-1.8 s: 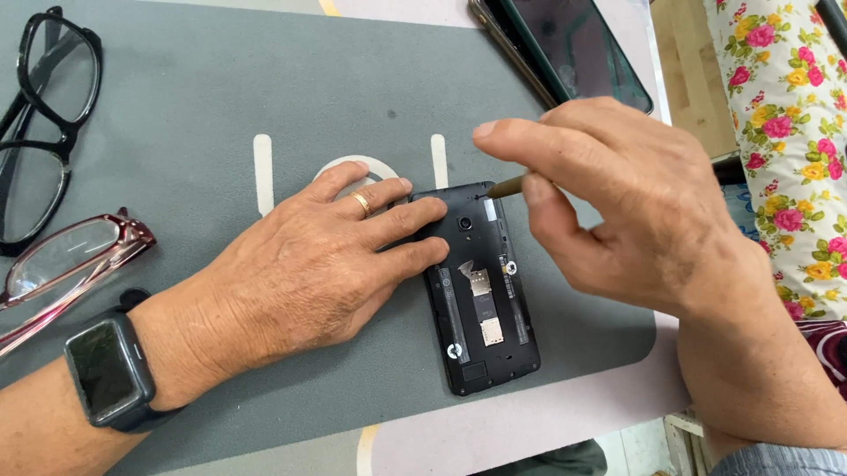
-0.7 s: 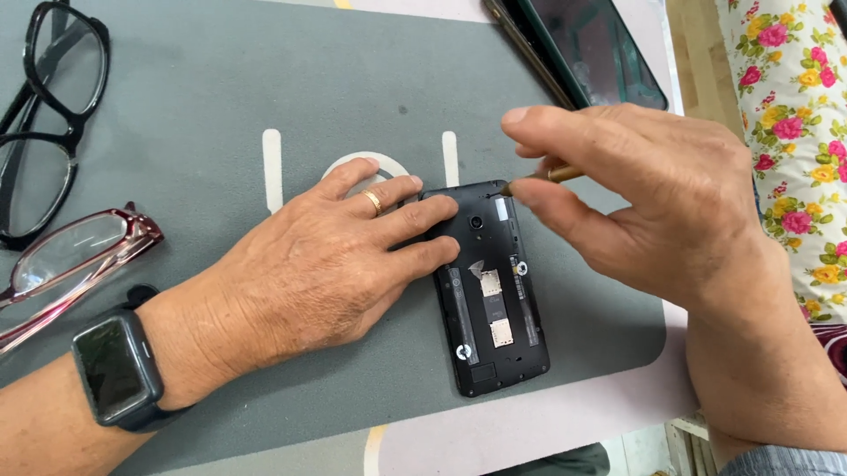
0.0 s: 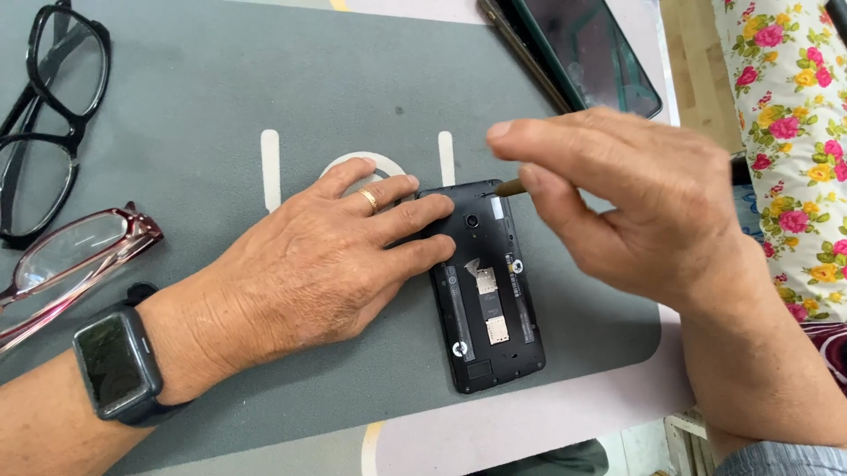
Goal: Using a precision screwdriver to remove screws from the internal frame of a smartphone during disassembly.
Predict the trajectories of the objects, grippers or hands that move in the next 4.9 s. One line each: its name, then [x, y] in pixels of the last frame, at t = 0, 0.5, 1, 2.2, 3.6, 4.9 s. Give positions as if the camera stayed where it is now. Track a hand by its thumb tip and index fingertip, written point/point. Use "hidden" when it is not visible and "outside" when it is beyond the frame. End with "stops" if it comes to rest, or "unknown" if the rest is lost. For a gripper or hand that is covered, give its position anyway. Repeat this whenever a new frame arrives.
brass precision screwdriver: [513, 188] [540, 176] [538, 175] [527, 182] [516, 187] hidden
right hand: [529, 161]/[493, 144] [515, 161]/[505, 128] [516, 160]/[505, 132] [511, 174]/[491, 135] [537, 165]/[508, 145] [553, 166]/[490, 127]

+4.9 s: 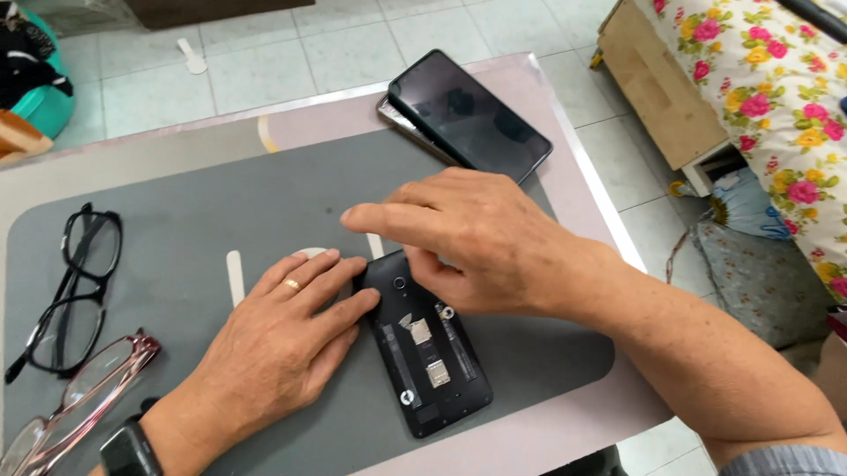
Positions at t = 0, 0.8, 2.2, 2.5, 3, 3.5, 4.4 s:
brass precision screwdriver: hidden [410, 256] [408, 251] [425, 241] [425, 250] [428, 247] [406, 251]
left hand: [355, 324]/[374, 296] [358, 323]/[375, 297] [353, 337]/[373, 293] [351, 332]/[368, 295] [360, 327]/[364, 297] [374, 348]/[389, 338] [371, 327]/[374, 288]
right hand: [426, 233]/[355, 222] [418, 233]/[374, 223] [428, 236]/[378, 230] [421, 233]/[385, 217] [436, 230]/[396, 219] [434, 226]/[408, 204] [417, 225]/[383, 214]

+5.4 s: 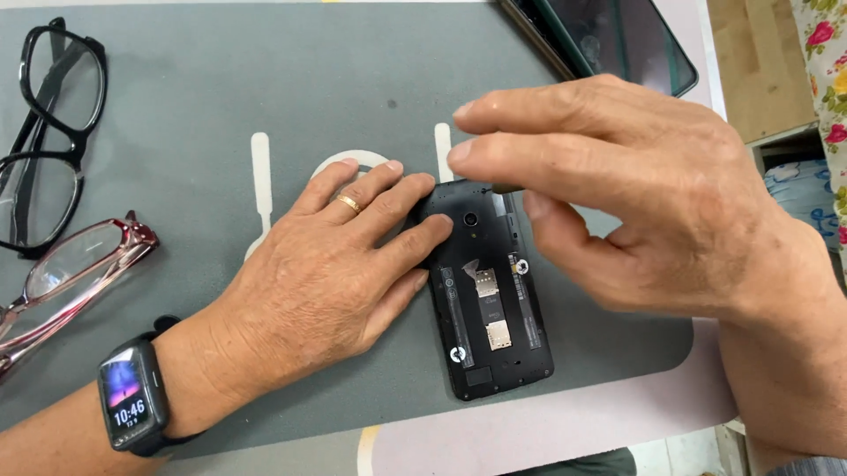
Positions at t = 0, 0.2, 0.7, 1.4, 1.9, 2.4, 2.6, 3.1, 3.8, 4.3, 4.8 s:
brass precision screwdriver: [507, 188] [509, 184] [529, 175] [514, 179] [505, 189] [507, 189] [553, 171] [509, 183] [510, 182] [504, 186] [517, 182]
left hand: [422, 265]/[441, 223] [424, 267]/[439, 225] [427, 265]/[439, 223] [427, 265]/[439, 223] [422, 265]/[437, 221] [423, 266]/[436, 216] [424, 263]/[435, 215] [421, 264]/[434, 215] [427, 286]/[436, 220] [423, 275]/[434, 221] [424, 273]/[434, 219]
right hand: [541, 171]/[466, 164] [540, 158]/[477, 168] [537, 158]/[499, 145] [540, 128]/[500, 120] [540, 160]/[467, 157] [529, 165]/[493, 151] [506, 162]/[515, 120] [527, 154]/[482, 137] [513, 143]/[512, 113] [529, 157]/[481, 148] [537, 166]/[490, 143]

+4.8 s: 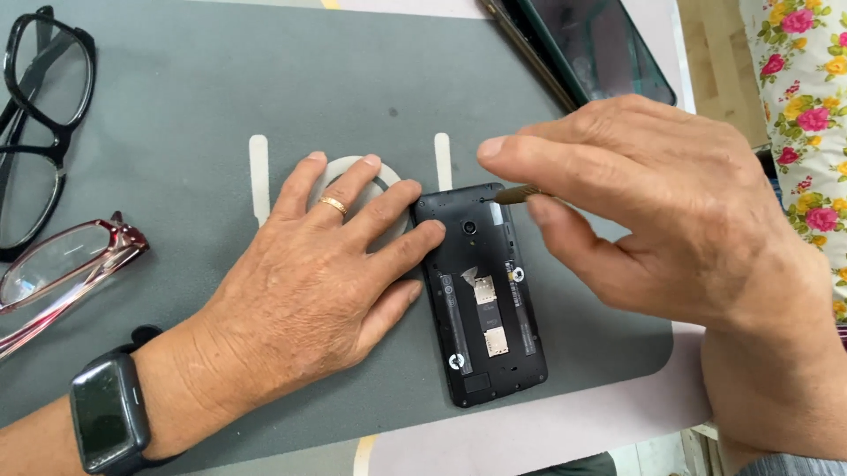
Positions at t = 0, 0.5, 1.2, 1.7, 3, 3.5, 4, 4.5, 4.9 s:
brass precision screwdriver: [519, 193] [531, 184] [508, 193] hidden [512, 193] [511, 195] [550, 177] [540, 189] [517, 194]
right hand: [537, 178]/[495, 155] [550, 165]/[515, 119] [512, 148]/[508, 119] [546, 201]/[459, 186] [548, 162]/[492, 145] [524, 167]/[497, 154] [511, 164]/[514, 107] [527, 179]/[498, 132] [533, 150]/[512, 133]

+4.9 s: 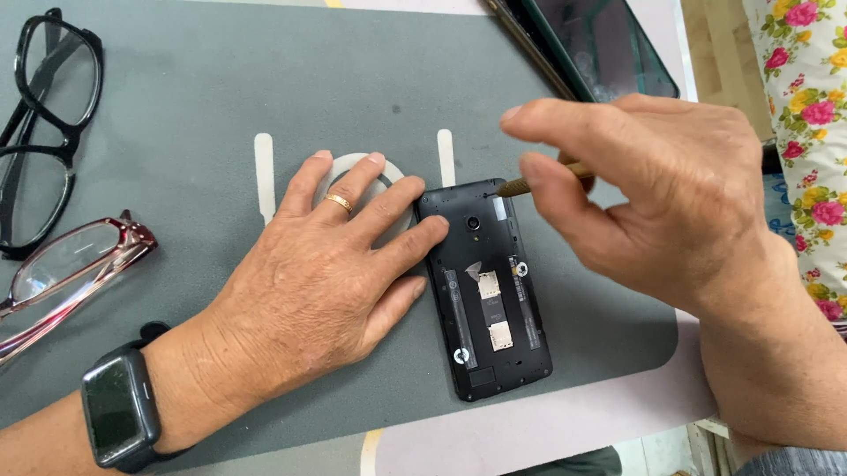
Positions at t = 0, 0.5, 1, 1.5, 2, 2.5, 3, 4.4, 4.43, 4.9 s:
brass precision screwdriver: [520, 186] [517, 190] [532, 183] [513, 193] [517, 199] [515, 190] [520, 187] [522, 191] [523, 192] [545, 176]
left hand: [424, 274]/[435, 223] [423, 277]/[436, 222] [423, 275]/[436, 221] [422, 275]/[435, 223] [424, 276]/[436, 222] [426, 273]/[437, 223] [426, 275]/[438, 221] [434, 314]/[461, 295] stops
right hand: [536, 142]/[514, 125] [554, 154]/[500, 129] [509, 173]/[501, 133] [531, 167]/[491, 165] [564, 177]/[491, 180] [524, 155]/[513, 123] [529, 156]/[506, 120] [557, 172]/[493, 163] [560, 179]/[489, 174] [539, 154]/[514, 128]

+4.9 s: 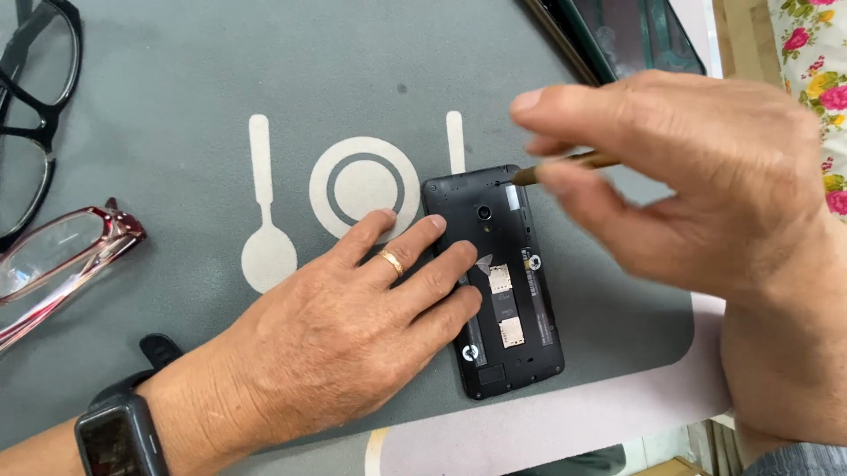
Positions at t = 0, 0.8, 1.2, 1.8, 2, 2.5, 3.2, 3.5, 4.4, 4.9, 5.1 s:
brass precision screwdriver: [561, 164] [575, 162] [537, 174] [554, 172] [541, 177] [524, 178] [530, 179] [531, 177] [530, 180] [528, 179] [552, 172]
right hand: [555, 140]/[529, 110] [524, 143]/[543, 101] [565, 130]/[524, 121] [527, 164]/[522, 118] [570, 145]/[520, 139] [536, 141]/[527, 119] [556, 155]/[520, 137] [544, 126]/[540, 102] [559, 153]/[509, 142] [553, 153]/[520, 135] [548, 160]/[515, 122]

